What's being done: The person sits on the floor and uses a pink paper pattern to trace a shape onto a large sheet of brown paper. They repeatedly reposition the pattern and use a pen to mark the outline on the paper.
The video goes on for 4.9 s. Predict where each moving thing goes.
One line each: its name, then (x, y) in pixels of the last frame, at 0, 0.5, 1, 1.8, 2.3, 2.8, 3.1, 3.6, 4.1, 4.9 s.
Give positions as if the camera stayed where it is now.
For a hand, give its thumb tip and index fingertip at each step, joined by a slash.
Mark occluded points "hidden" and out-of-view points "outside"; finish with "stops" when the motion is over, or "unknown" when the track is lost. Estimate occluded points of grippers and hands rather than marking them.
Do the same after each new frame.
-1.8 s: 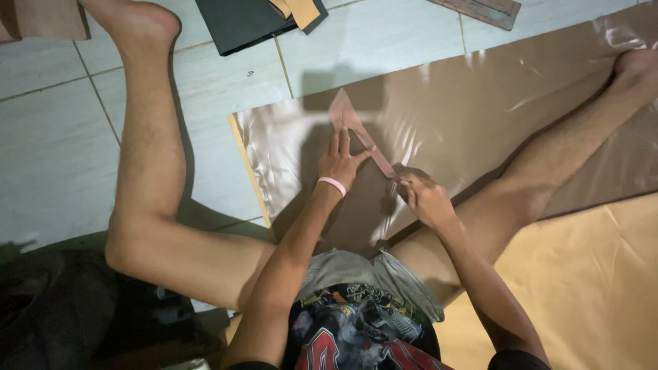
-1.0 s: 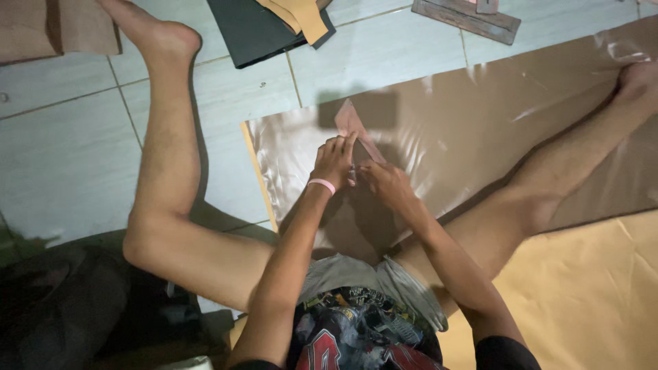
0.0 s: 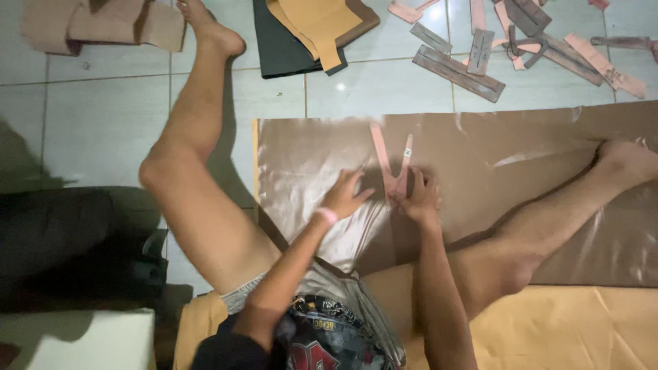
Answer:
pink V-shaped paper pattern: (394, 177) (386, 172) (385, 177) (381, 174) (379, 176) (379, 174) (379, 175) (379, 175) (378, 164) (368, 146)
left hand: (375, 189)/(363, 167) (259, 36)/(253, 38) outside (242, 216)/(235, 217) (370, 201)/(355, 153) (376, 204)/(359, 150) (376, 204)/(358, 150) (376, 205)/(357, 150) (401, 198)/(392, 185) (391, 179)/(389, 151)
right hand: (394, 193)/(415, 166) (388, 186)/(403, 156) (389, 183)/(401, 167) (397, 193)/(405, 163) (393, 203)/(396, 170) (394, 203)/(396, 170) (394, 203)/(395, 169) (392, 203)/(396, 171) (391, 194)/(388, 192) (366, 124)/(357, 122)

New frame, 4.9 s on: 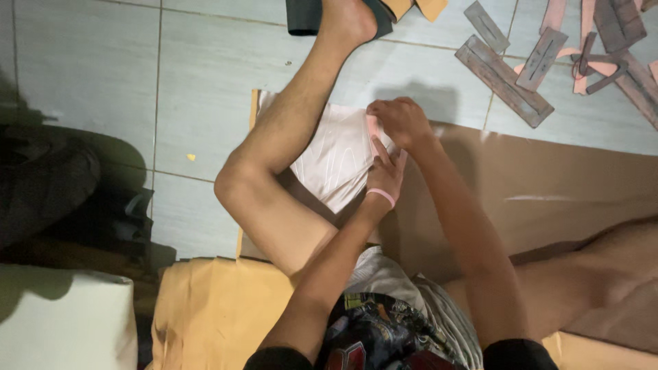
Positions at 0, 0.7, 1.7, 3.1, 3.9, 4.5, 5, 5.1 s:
pink V-shaped paper pattern: (378, 136) (383, 167) (384, 171) (384, 171) (416, 157) (425, 160) (426, 154) (424, 154)
thin pen: hidden hidden (415, 125) (412, 144) hidden hidden hidden hidden
left hand: (393, 177)/(399, 147) (379, 198)/(374, 142) (370, 196)/(398, 137) (372, 195)/(398, 134) (419, 142)/(409, 135) (405, 206)/(411, 156) (398, 206)/(408, 155) (398, 206)/(408, 155)
right hand: (382, 118)/(371, 113) (393, 133)/(384, 125) (422, 129)/(414, 122) (418, 148)/(413, 141) (450, 190)/(461, 175) (442, 198)/(450, 171) (434, 196)/(440, 173) (434, 196)/(439, 173)

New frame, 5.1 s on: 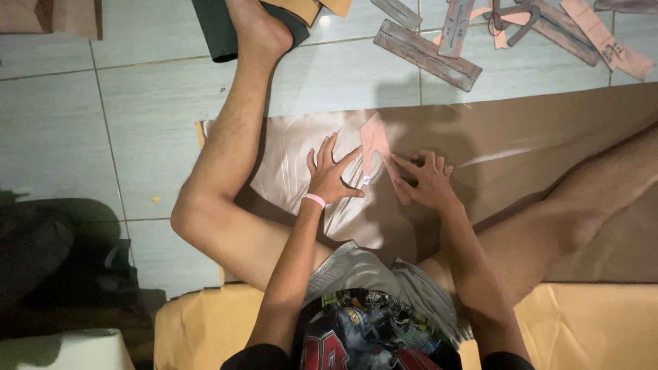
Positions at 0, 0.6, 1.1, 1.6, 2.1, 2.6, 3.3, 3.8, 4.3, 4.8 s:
thin pen: hidden hidden hidden hidden hidden hidden (384, 106) (412, 217) (372, 201) (379, 149)
left hand: (363, 201)/(360, 150) (365, 203)/(361, 151) (365, 202)/(360, 150) (363, 202)/(359, 150) (392, 185)/(393, 155) (407, 187)/(396, 164) (388, 173)/(404, 165) (370, 186)/(395, 181) (361, 184)/(393, 177) (363, 197)/(372, 140)
right hand: (396, 183)/(397, 160) (396, 184)/(395, 160) (395, 183)/(395, 159) (396, 183)/(396, 159) (384, 174)/(374, 170) (372, 195)/(364, 189) (395, 108)/(387, 104) (426, 220)/(416, 213) (390, 209)/(376, 203) (389, 162)/(382, 149)

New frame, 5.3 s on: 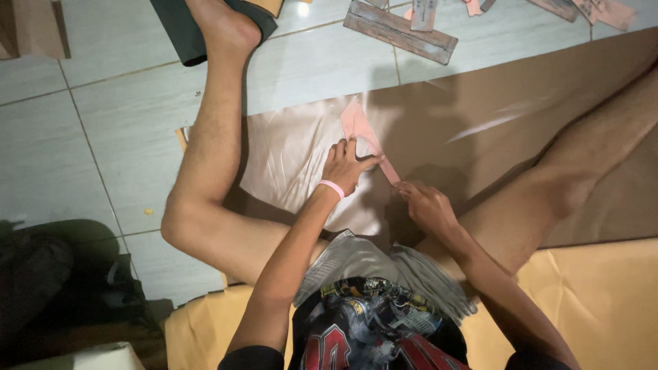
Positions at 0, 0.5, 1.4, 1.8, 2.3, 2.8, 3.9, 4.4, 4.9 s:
pink V-shaped paper pattern: (360, 129) (360, 128) (358, 124) (297, 150) (405, 147) stops
thin pen: (399, 189) (401, 190) (364, 164) (482, 132) hidden hidden hidden hidden hidden
left hand: (349, 181)/(380, 157) (352, 171)/(380, 156) (354, 182)/(376, 137) (311, 145)/(287, 151) (396, 155)/(372, 132) (403, 172)/(378, 126) stops
right hand: (405, 195)/(399, 187) (408, 194)/(403, 189) (377, 170)/(365, 165) (488, 129)/(482, 125) (425, 166)/(435, 126) (418, 169)/(421, 129) stops

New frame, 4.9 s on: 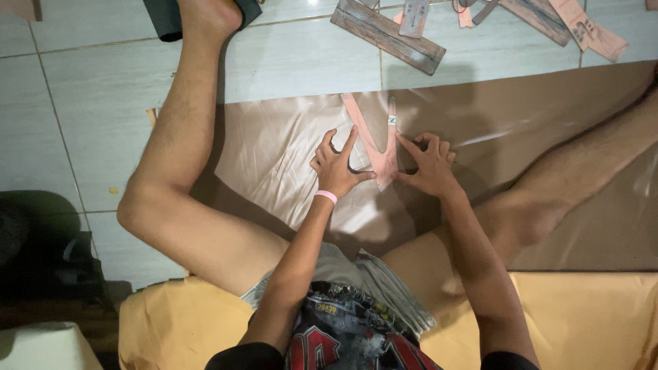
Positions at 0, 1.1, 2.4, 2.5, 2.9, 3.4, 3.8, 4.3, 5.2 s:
thin pen: hidden hidden (365, 94) (368, 94) (379, 95) (395, 96) (388, 141) (381, 191) (393, 116)
left hand: (378, 181)/(357, 128) (409, 183)/(405, 161) (386, 179)/(373, 130) (386, 180)/(372, 130) (383, 182)/(370, 126) (378, 181)/(385, 119) (374, 181)/(383, 117) stops
right hand: (394, 179)/(401, 139) (399, 189)/(386, 188) (378, 97)/(366, 92) (379, 116)/(372, 107) (406, 140)/(399, 130) (405, 100)/(397, 97) (400, 158)/(398, 154) (394, 197)/(383, 195) (408, 122)/(397, 119)

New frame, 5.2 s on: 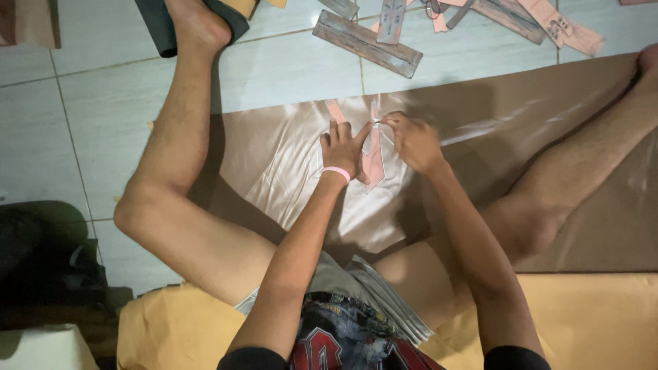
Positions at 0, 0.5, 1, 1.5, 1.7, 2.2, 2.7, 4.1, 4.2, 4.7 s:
pink V-shaped paper pattern: (370, 160) (368, 154) (418, 128) (404, 128) (401, 128) (401, 129) (401, 127) (405, 129) stops
left hand: (365, 184)/(370, 121) (366, 179)/(372, 142) (406, 138)/(390, 112) (391, 181)/(384, 129) (391, 185)/(385, 130) (392, 188)/(386, 131) (390, 188)/(385, 132) (407, 191)/(429, 153) (405, 190)/(426, 153) (403, 179)/(424, 142)
right hand: (396, 126)/(386, 124) (440, 103)/(432, 96) (438, 150)/(443, 128) (428, 168)/(427, 140) (426, 170)/(426, 141) (425, 171)/(426, 143) (424, 171)/(424, 143) (408, 185)/(397, 183) (408, 183)/(399, 180) (416, 118)/(404, 112)

